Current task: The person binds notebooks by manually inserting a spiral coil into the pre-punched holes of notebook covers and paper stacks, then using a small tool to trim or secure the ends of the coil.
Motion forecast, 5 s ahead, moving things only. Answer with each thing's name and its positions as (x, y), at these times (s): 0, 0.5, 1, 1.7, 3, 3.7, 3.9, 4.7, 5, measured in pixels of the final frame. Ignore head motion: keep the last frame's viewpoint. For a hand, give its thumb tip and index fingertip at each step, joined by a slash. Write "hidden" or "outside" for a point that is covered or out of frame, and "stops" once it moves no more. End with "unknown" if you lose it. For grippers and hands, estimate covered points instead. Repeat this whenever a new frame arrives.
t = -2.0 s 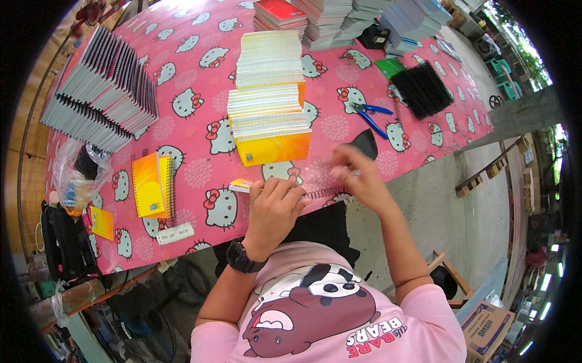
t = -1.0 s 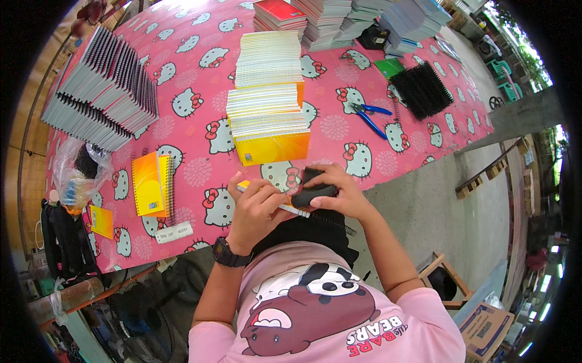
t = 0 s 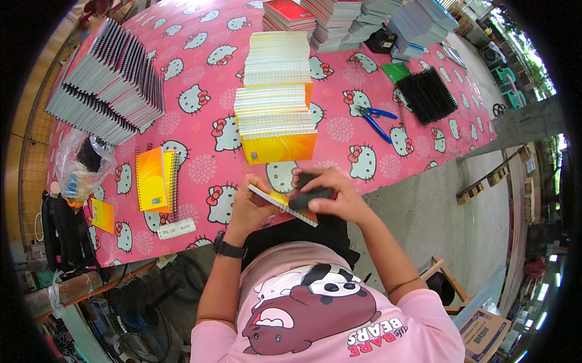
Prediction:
black rubber pad: (311, 192) (306, 184) (296, 182) (359, 151) stops
small yellow notebook: (283, 204) (288, 206) (288, 207) (307, 204) (294, 213) (149, 193) (160, 184) stops
black spiral coil: (302, 217) (298, 211) (290, 208) (313, 191) (298, 202) (150, 188) (172, 184) stops
left hand: (283, 208)/(266, 185) (287, 210)/(269, 194) (287, 210)/(267, 193) (289, 195)/(286, 189) (293, 207)/(289, 202) (130, 156)/(132, 152) (166, 151)/(155, 140) (283, 178)/(293, 158) (281, 186)/(295, 170)
right hand: (317, 215)/(306, 195) (308, 214)/(303, 193) (293, 211)/(288, 190) (325, 177)/(333, 156) (295, 206)/(297, 196) (316, 177)/(315, 155) (321, 170)/(321, 153) (295, 181)/(296, 164) (389, 107)/(391, 104)

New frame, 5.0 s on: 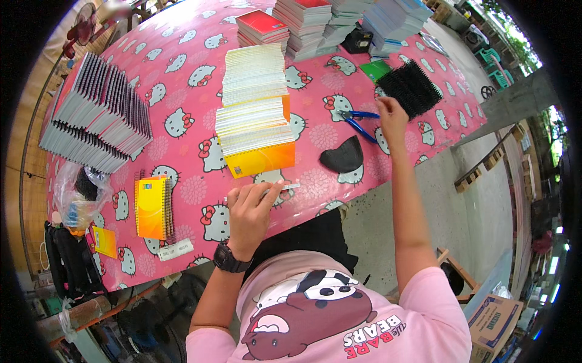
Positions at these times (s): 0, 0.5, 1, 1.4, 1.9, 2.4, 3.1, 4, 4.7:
black rubber pad: (343, 156) (343, 156) (343, 156) (343, 156) (343, 156) (337, 157) (310, 211) (290, 195) (273, 197)
small yellow notebook: (265, 191) (258, 201) (262, 203) (262, 203) (261, 203) (255, 203) (261, 212) (267, 216) (268, 220)
black spiral coil: hidden (355, 133) (321, 189) (316, 193) (308, 199) (328, 213) (287, 223) (292, 224) (274, 222)
left hand: (268, 200)/(278, 183) (277, 203)/(277, 196) (280, 204)/(280, 198) (279, 205)/(280, 199) (295, 212)/(294, 198) (296, 215)/(291, 202) (282, 225)/(276, 211) (273, 222)/(251, 207) (274, 221)/(252, 207)
right hand: (370, 105)/(372, 102) (352, 132)/(349, 116) (322, 196)/(314, 186) (325, 197)/(319, 194) (313, 207)/(302, 186) (329, 172)/(342, 146) (316, 226)/(303, 206) (296, 219)/(290, 199) (277, 212)/(273, 190)

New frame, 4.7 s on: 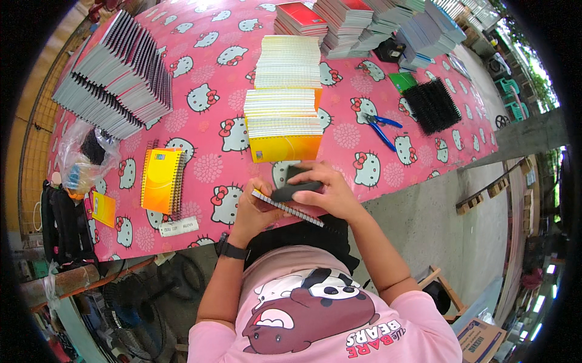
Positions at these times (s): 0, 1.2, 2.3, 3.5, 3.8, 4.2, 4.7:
black rubber pad: (296, 185) (366, 158) stops
small yellow notebook: (286, 208) (305, 206) (170, 195) (161, 178) stops
small yellow notebook: hidden hidden hidden (286, 158) (275, 179) (272, 185) (273, 186)
black spiral coil: (291, 211) (311, 196) (171, 175) (175, 180) stops
left hand: (288, 210)/(269, 193) (297, 200)/(295, 192) (130, 181)/(136, 176) (268, 177)/(258, 143) (285, 187)/(296, 172) (286, 189)/(293, 176) (291, 192)/(296, 182)
right hand: (295, 201)/(294, 179) (307, 201)/(305, 184) (327, 179)/(328, 160) (319, 164)/(317, 156) (313, 181)/(315, 164) (410, 111)/(418, 103) (409, 111)/(411, 104)

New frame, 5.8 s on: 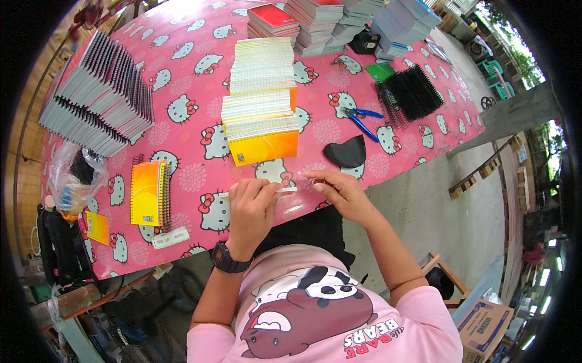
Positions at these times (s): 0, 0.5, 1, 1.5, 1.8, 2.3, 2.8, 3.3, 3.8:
black rubber pad: (346, 152) (346, 152) (346, 152) (343, 154) (333, 159) (312, 203) (300, 205) (287, 203) (261, 190)
small yellow notebook: (258, 191) (258, 193) (258, 195) (255, 196) (255, 197) (262, 204) (255, 198) (260, 201) (270, 204)
black spiral coil: (314, 182) (307, 186) (306, 191) (318, 202) (320, 206) (288, 211) (266, 203) (262, 203) (287, 209)
right hand: (314, 188)/(307, 178) (305, 195)/(298, 187) (303, 194)/(294, 174) (333, 166)/(353, 141) (329, 175)/(332, 155) (316, 218)/(301, 200) (313, 226)/(297, 205) (293, 210)/(282, 192) (272, 205)/(262, 190)

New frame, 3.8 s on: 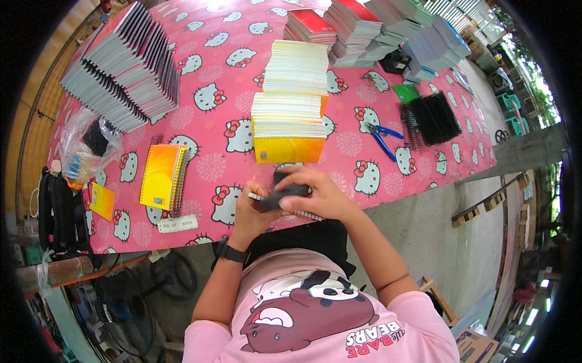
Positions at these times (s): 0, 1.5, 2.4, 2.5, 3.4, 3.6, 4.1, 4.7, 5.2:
black rubber pad: (283, 191) (366, 163) stops
small yellow notebook: (285, 206) (297, 212) (174, 199) (152, 203) (162, 178) stops
small yellow notebook: hidden hidden hidden hidden (287, 141) (290, 146) (283, 180) (285, 183) (284, 189)
black spiral coil: (302, 213) (303, 210) (169, 185) (152, 189) (176, 181) stops
black spiral coil: hidden hidden hidden hidden hidden hidden (409, 121) (423, 120) (339, 193)
left hand: (288, 211)/(264, 195) (299, 213)/(294, 205) (138, 169)/(143, 165) (135, 156)/(135, 156) (285, 137)/(293, 126) (282, 158)/(288, 150) (288, 188)/(292, 174) (297, 189)/(297, 179) (295, 195)/(293, 188)
right hand: (290, 208)/(281, 191) (296, 220)/(305, 204) (337, 185)/(339, 174) (337, 187)/(338, 179) (348, 180)/(350, 175) (404, 141)/(404, 137) (403, 122)/(409, 117) (423, 120)/(425, 113) (339, 200)/(331, 187)

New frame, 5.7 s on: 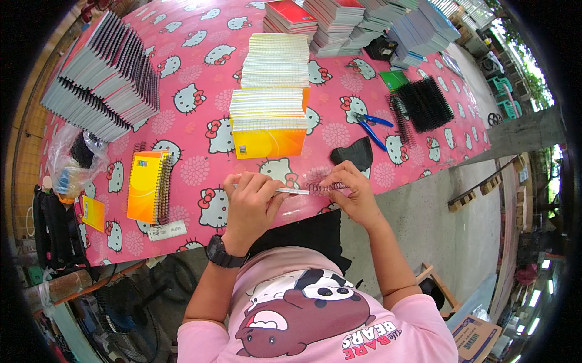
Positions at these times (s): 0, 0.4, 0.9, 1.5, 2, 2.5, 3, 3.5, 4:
black rubber pad: (353, 154) (353, 154) (353, 154) (348, 155) (326, 179) (318, 212) (300, 194) (289, 177) (281, 177)
small yellow notebook: (269, 189) (267, 188) (268, 190) (266, 187) (265, 191) (268, 195) (265, 190) (282, 190) (283, 195)
black spiral coil: (326, 187) (319, 192) (316, 194) (335, 208) (326, 207) (291, 209) (279, 196) (294, 196) (287, 198)
left hand: (283, 195)/(279, 188) (283, 195)/(279, 186) (298, 199)/(299, 190) (298, 206)/(300, 194) (298, 215)/(297, 196) (281, 205)/(277, 201) (286, 201)/(277, 169) (282, 196)/(260, 181) (284, 198)/(259, 185)
right hand: (331, 193)/(325, 184) (324, 201)/(314, 184) (319, 198)/(311, 177) (339, 167)/(357, 145) (337, 191)/(318, 176) (324, 214)/(307, 196) (306, 204)/(296, 187) (293, 187)/(289, 173) (287, 181)/(278, 172)

